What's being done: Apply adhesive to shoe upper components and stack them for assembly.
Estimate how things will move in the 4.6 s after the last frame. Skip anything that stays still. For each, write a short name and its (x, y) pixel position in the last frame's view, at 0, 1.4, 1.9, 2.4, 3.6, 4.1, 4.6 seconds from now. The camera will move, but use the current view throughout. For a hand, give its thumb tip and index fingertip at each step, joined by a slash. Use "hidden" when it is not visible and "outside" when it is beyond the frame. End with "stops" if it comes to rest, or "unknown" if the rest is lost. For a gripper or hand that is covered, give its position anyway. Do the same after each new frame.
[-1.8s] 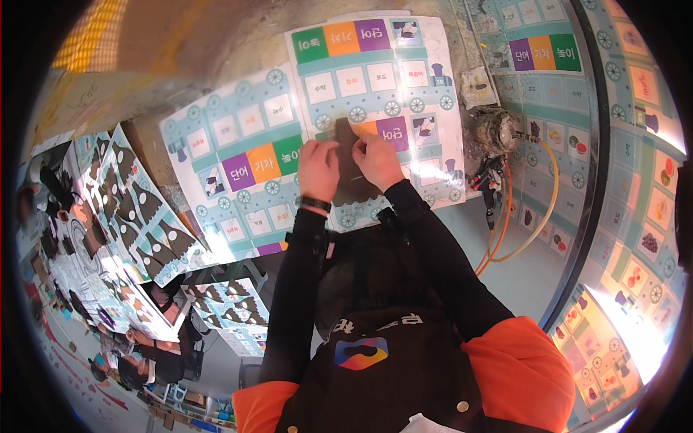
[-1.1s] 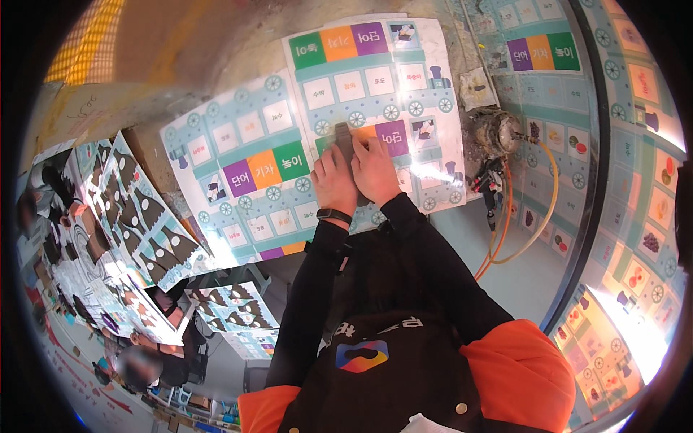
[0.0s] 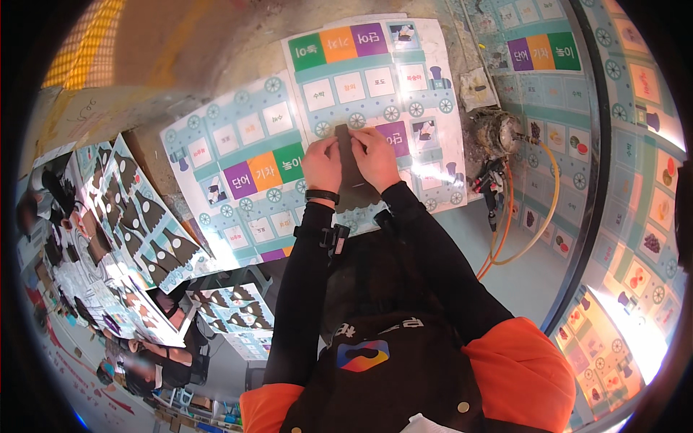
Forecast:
black adhesive spray gun: (491, 188) (491, 188) (491, 174) (408, 182) (372, 149) (380, 172) (389, 153)
left hand: (335, 144)/(335, 140) (352, 194)/(354, 174) (357, 198)/(358, 173) stops
right hand: (355, 141)/(353, 133) (463, 176)/(469, 157) (486, 196)/(497, 176) (416, 200)/(408, 186) (381, 167)/(375, 157) (388, 190)/(385, 184) (394, 175)/(391, 162)

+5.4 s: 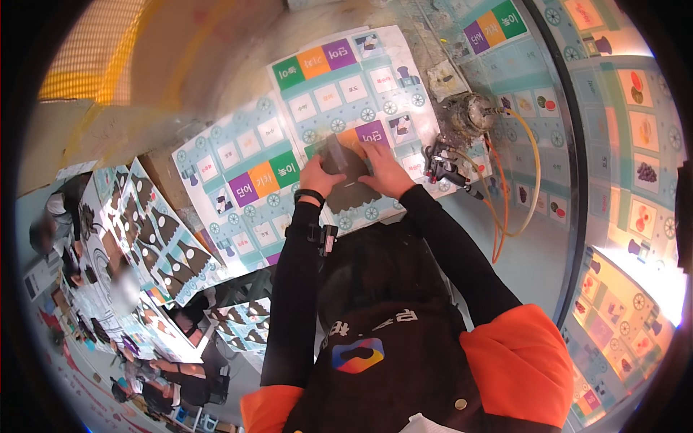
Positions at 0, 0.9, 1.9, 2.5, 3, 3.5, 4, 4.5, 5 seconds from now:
stack of brown shoe upper pieces: (346, 173) (269, 367) (143, 353) (101, 283) (105, 272) (104, 283) (104, 283) hidden hidden
printed sheet holding brown cutouts: (160, 233) (160, 233) (160, 233) (160, 233) (160, 233) (172, 231) (163, 240) (224, 222) (335, 143)
brown scalloped cutout with white oval: hidden hidden hidden (164, 242) (164, 242) (161, 245) (156, 250) (202, 233) (289, 152)
brown scalloped cutout with white oval: hidden hidden hidden (172, 218) (172, 218) (165, 223) (161, 230) (220, 209) (324, 126)
brown scalloped cutout with white oval: hidden hidden hidden (197, 200) (197, 200) (182, 211) (177, 220) (254, 207) (375, 126)
left hand: (345, 177)/(321, 162) (230, 288)/(245, 287) (152, 310)/(145, 305) (111, 267)/(111, 265) (116, 267)/(115, 279) (195, 298)/(196, 296) (195, 307)/(188, 303) (238, 304)/(229, 299) (307, 248)/(295, 240)
right hand: (365, 179)/(364, 144) (299, 306)/(280, 281) (174, 298)/(165, 278) (275, 253)/(280, 244) (239, 238)/(244, 232) (215, 222)/(218, 212) (212, 233)/(207, 222) (302, 230)/(297, 216) (408, 161)/(406, 144)

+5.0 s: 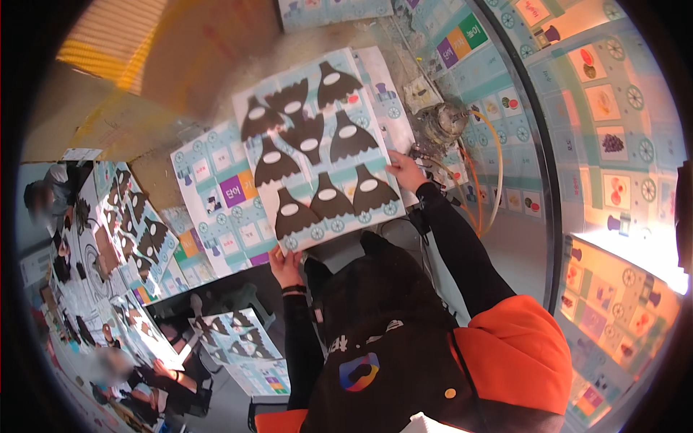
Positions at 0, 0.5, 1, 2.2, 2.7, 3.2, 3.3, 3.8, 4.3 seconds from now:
black adhesive spray gun: (420, 158) (412, 167) (400, 177) (395, 185) (400, 185) (408, 205) (402, 204) (377, 201) (356, 199)
brown scalloped cutout with white oval: (351, 137) (351, 120) stops
left hand: (289, 255)/(278, 247) (326, 221)/(315, 204) (360, 200)/(362, 168) (358, 203)/(361, 168) (358, 206)/(361, 171) (334, 173)/(326, 156) (335, 107)/(326, 87) (345, 85)/(341, 55) (313, 202)/(316, 172)
right hand: (383, 170)/(380, 155) (424, 189)/(422, 162) (406, 195)/(400, 188) (398, 198)/(393, 193) (405, 199)/(401, 192) (426, 172)/(431, 165) (459, 106)/(475, 95) (460, 70)/(461, 52) (359, 215)/(360, 201)

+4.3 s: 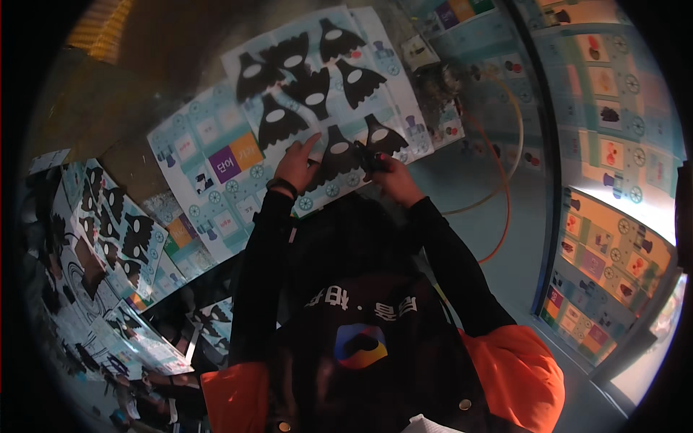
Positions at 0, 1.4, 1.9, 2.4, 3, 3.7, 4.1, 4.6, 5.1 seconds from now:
black adhesive spray gun: (370, 160) (367, 160) (359, 163) (370, 163) (323, 172) (326, 171) (322, 183) (326, 183) (324, 175)
left hand: (317, 166)/(320, 134) (321, 176)/(333, 139) (321, 176)/(333, 139) (319, 174)/(324, 141) (293, 190)/(294, 155) stops
right hand: (371, 176)/(369, 162) (371, 175)/(369, 168) (363, 179)/(359, 174) (376, 179)/(371, 171) (327, 186)/(325, 178) (331, 186)/(331, 178) (330, 194)/(326, 187) (331, 194)/(329, 188) (328, 187)/(326, 176)

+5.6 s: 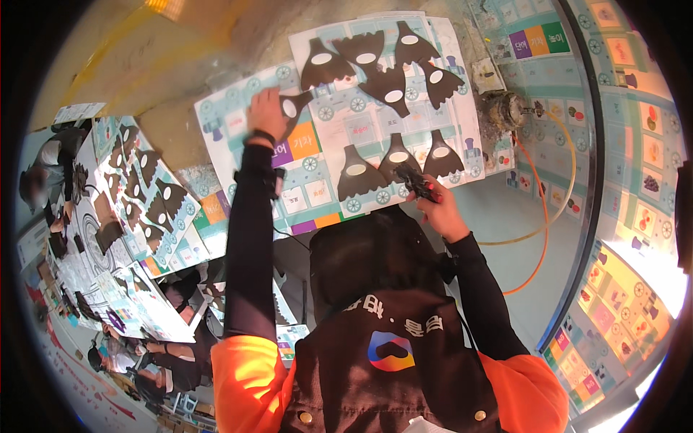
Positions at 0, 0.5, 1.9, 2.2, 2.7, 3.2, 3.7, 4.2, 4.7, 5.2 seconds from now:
black adhesive spray gun: (417, 183) (440, 163) (365, 122) (364, 124) (362, 123) (470, 124) (481, 125) (440, 108) (418, 102) (427, 102)
brown scalloped cutout with white oval: (288, 109) (310, 123) (338, 118) (338, 118) (340, 116) (342, 115) (298, 144) stops
brown scalloped cutout with white oval: (389, 90) (389, 90) (389, 90) (389, 90) (389, 90) (389, 90) (383, 105) (405, 97) stops
left hand: (288, 119)/(280, 92) (300, 128)/(289, 122) (329, 136)/(331, 98) (328, 136)/(331, 99) unknown
right hand: (418, 202)/(414, 185) (439, 183)/(431, 167) (369, 133)/(367, 125) (367, 137)/(364, 127) (368, 139)/(366, 131) (468, 143)/(462, 132) (486, 143)/(476, 130) (445, 123)/(436, 114) (429, 118)/(421, 112) (433, 116)/(426, 106)

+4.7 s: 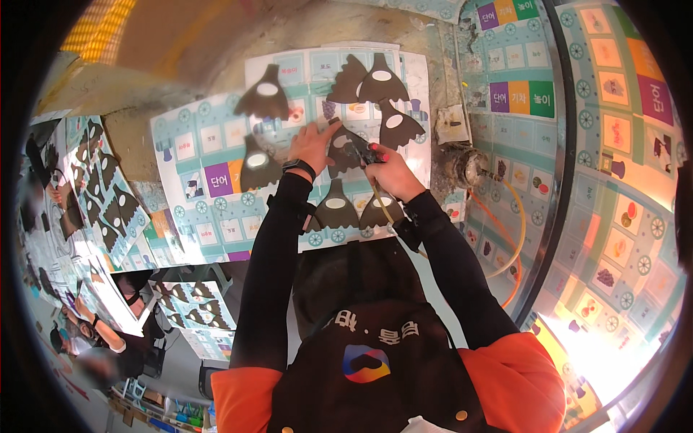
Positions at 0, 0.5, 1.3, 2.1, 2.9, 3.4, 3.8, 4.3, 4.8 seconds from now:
black adhesive spray gun: (365, 150) (377, 149) (374, 149) (364, 147) (442, 167) (447, 169) (447, 175) (405, 157) (393, 152)
brown scalloped cutout with white oval: (344, 147) (346, 147) (346, 147) (342, 148) (345, 145) (281, 149) stops
brown scalloped cutout with white oval: (397, 126) (397, 126) (397, 126) (397, 126) (397, 126) (397, 126) (402, 129) (376, 146) (372, 146)
left hand: (329, 163)/(339, 123) (329, 164)/(340, 123) (329, 163)/(339, 122) (340, 169)/(320, 161) (340, 165)/(319, 160) (380, 150)/(356, 140) (375, 148)/(365, 139) (351, 157)/(362, 122) (350, 157)/(365, 120)
right hand: (372, 171)/(366, 162) (379, 166)/(376, 153) (378, 166)/(374, 154) (370, 167)/(365, 157) (439, 187)/(432, 171) (443, 189)/(436, 174) (444, 196)/(437, 179) (406, 176)/(399, 161) (399, 171)/(392, 159)

